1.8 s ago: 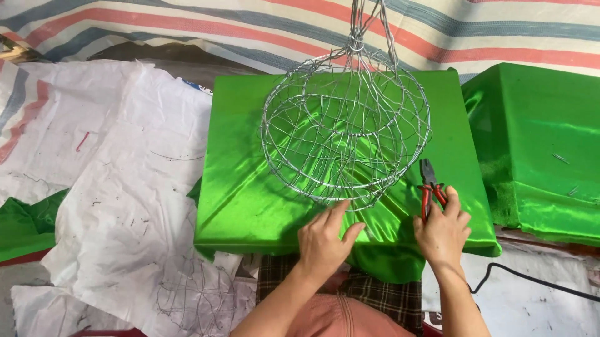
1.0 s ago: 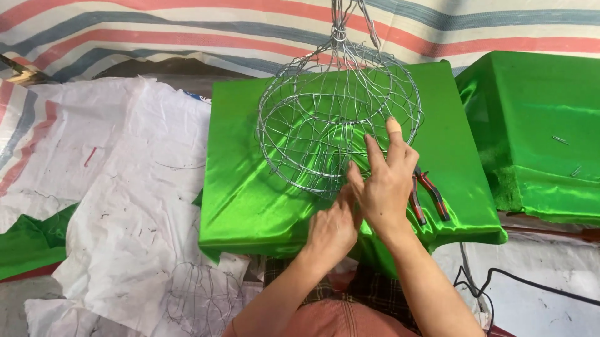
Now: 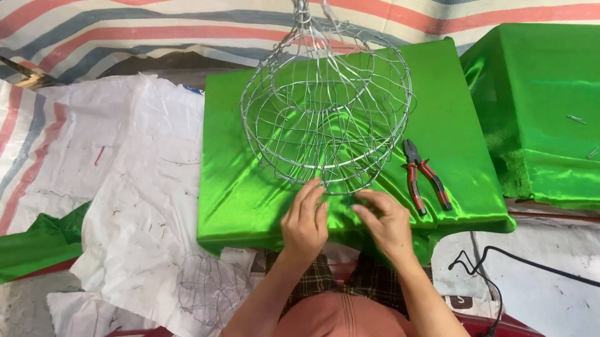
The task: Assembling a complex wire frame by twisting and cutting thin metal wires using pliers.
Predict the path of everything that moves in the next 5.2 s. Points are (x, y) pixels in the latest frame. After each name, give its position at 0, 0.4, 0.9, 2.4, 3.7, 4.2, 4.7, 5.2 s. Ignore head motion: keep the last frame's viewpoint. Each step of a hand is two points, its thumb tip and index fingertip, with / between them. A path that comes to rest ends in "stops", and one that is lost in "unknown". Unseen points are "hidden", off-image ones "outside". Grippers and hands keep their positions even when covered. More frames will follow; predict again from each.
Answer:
silver wire basket frame: (326, 98) (328, 98) (329, 96) (330, 99) (338, 101) (334, 102) (338, 104) (335, 110)
left hand: (324, 200)/(324, 187) (339, 200)/(334, 179) (348, 186)/(334, 182) (347, 185)/(332, 193) (342, 196)/(333, 186) (334, 193)/(332, 185) (331, 196)/(334, 186) (331, 204)/(336, 191)
right hand: (351, 207)/(356, 195) (341, 201)/(348, 186) (350, 179)/(351, 176) (339, 180)/(342, 189) (353, 203)/(347, 189) (337, 201)/(332, 179) (336, 193)/(333, 178) (335, 199)/(333, 186)

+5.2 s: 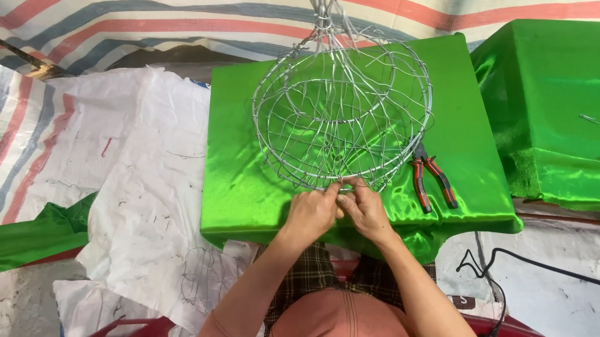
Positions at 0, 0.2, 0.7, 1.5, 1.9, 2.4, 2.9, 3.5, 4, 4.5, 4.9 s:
silver wire basket frame: (341, 106) (341, 106) (339, 98) (340, 100) (339, 101) (342, 101) (345, 102) (345, 100) (348, 103) (352, 106) (353, 108)
red and black pliers: (428, 173) (428, 173) (428, 173) (438, 173) (388, 246) (373, 217) (375, 210) (370, 212) (368, 215) (363, 222) (367, 221)
left hand: (335, 201)/(341, 188) (329, 203)/(336, 186) (333, 198)/(341, 178) (344, 193)/(344, 181) (340, 189)/(342, 177) (337, 183)/(343, 182) (329, 189)/(335, 191) (328, 184)/(335, 185) (339, 193)/(334, 189) (338, 188)/(337, 202) (333, 194)/(331, 207)
right hand: (338, 196)/(337, 183) (340, 195)/(340, 190) (357, 194)/(360, 186) (446, 182)/(445, 189) (398, 282)/(391, 265) (391, 247)/(369, 230) (395, 231)/(376, 222) (385, 241)/(381, 230) (380, 248)/(376, 233) (374, 245)/(367, 239) (383, 237)/(372, 233)

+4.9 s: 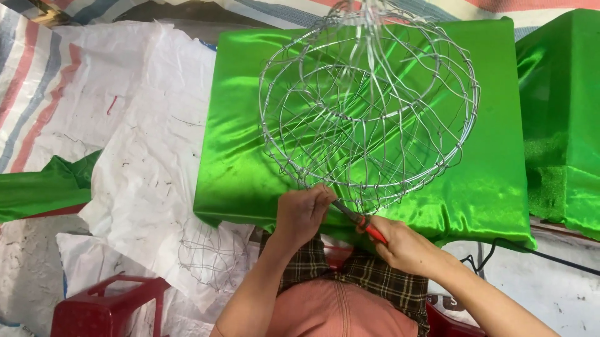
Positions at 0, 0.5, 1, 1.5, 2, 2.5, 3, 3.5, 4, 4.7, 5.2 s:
red and black pliers: (367, 226) (377, 219) (373, 258) (367, 244) (371, 241) (368, 236) (375, 233) (353, 251) (353, 245) (352, 240) (355, 240)
left hand: (332, 196)/(329, 207) (343, 197)/(336, 199) (336, 200)/(337, 178) (338, 204)/(334, 182) (334, 198)/(334, 187) (341, 208)/(337, 187) (334, 200)/(340, 185) (326, 199)/(338, 185) (330, 203)/(336, 190) (326, 205)/(337, 189) (329, 203)/(339, 185)
right hand: (381, 244)/(370, 238) (382, 226)/(396, 238) (378, 300)/(356, 267) (372, 290)/(353, 252) (384, 283)/(357, 250) (377, 274)/(353, 236) (386, 287)/(364, 244) (360, 306)/(344, 254) (361, 294)/(342, 246) (366, 280)/(345, 238) (363, 291)/(347, 249)

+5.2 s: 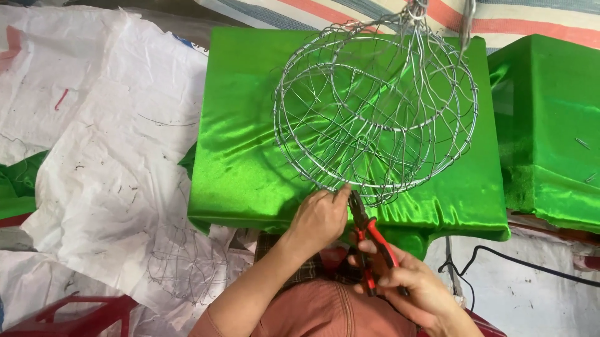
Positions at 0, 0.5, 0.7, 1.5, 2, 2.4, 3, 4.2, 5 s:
silver wire basket frame: (376, 109) (378, 104) (377, 103) (411, 64) (439, 42) (423, 55) (424, 53) (416, 56) (392, 99)
red and black pliers: (369, 237) (375, 249) (380, 257) (480, 236) (469, 197) (439, 201) (436, 194) (431, 188) (419, 260)
left hand: (342, 202)/(349, 184) (344, 204)/(352, 188) (337, 221)/(338, 211) (376, 140)/(392, 134) (417, 122)/(440, 104) (385, 146)/(410, 147) (379, 141)/(408, 142) (372, 143)/(404, 141) (361, 186)/(386, 173)
right hand: (382, 285)/(360, 246) (389, 306)/(366, 262) (391, 310)/(370, 274) (470, 300)/(462, 229) (494, 250)/(459, 195) (453, 247)/(424, 207) (453, 234)/(429, 200) (447, 216)/(439, 197) (433, 278)/(420, 237)

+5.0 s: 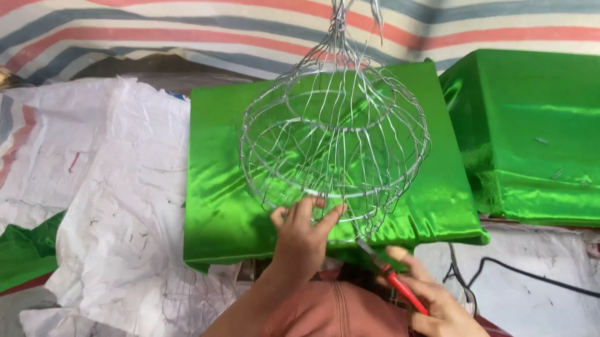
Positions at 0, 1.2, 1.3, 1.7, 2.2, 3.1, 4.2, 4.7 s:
silver wire basket frame: (336, 139) (328, 161) (329, 161) (325, 162) (327, 165) (342, 172) (353, 148) (350, 161)
red and black pliers: (390, 276) (355, 280) (354, 280) (363, 284) (358, 281) (355, 290) (382, 284) (369, 290)
left hand: (322, 216)/(340, 204) (335, 255)/(336, 251) (338, 257)/(337, 253) (328, 253)/(331, 242) (330, 244)/(332, 240) (330, 253)/(323, 248) (334, 229)/(344, 199) (341, 239)/(338, 222)
right hand: (403, 292)/(389, 254) (365, 318)/(344, 282) (365, 317)/(343, 283) (372, 326)/(350, 286) (372, 317)/(346, 283) (370, 317)/(346, 289) (388, 328)/(371, 303) (375, 335)/(361, 306)

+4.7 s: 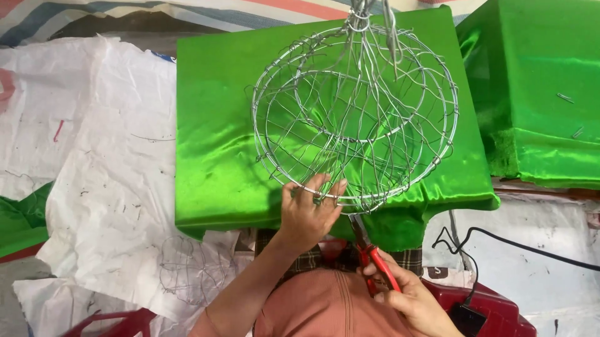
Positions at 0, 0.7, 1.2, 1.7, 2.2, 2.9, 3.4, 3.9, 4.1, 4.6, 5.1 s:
silver wire basket frame: (355, 114) (359, 113) (362, 112) (359, 110) (359, 110) (354, 115) (344, 118) (339, 118) (345, 115) (353, 112) (362, 112)
red and black pliers: (371, 255) (368, 242) (369, 238) (370, 238) (379, 247) (397, 233) (390, 238) (369, 242) (369, 247) (411, 253) (384, 261)
left hand: (343, 202)/(341, 180) (336, 203)/(343, 188) (342, 220)/(350, 194) (337, 212)/(354, 195) (349, 202)/(343, 193) (334, 206)/(332, 201) (316, 224)/(313, 213) (319, 217)/(320, 208) (328, 225)/(329, 215) (372, 209)/(338, 204) (349, 202)/(327, 206)
right hand: (377, 300)/(362, 271) (382, 284)/(360, 260) (382, 279)/(365, 256) (381, 269)/(365, 251) (386, 295)/(375, 269) (400, 242)/(397, 227) (411, 283)/(392, 243) (366, 287)/(359, 243) (363, 288)/(355, 247) (394, 281)/(395, 256) (372, 290)/(370, 264)

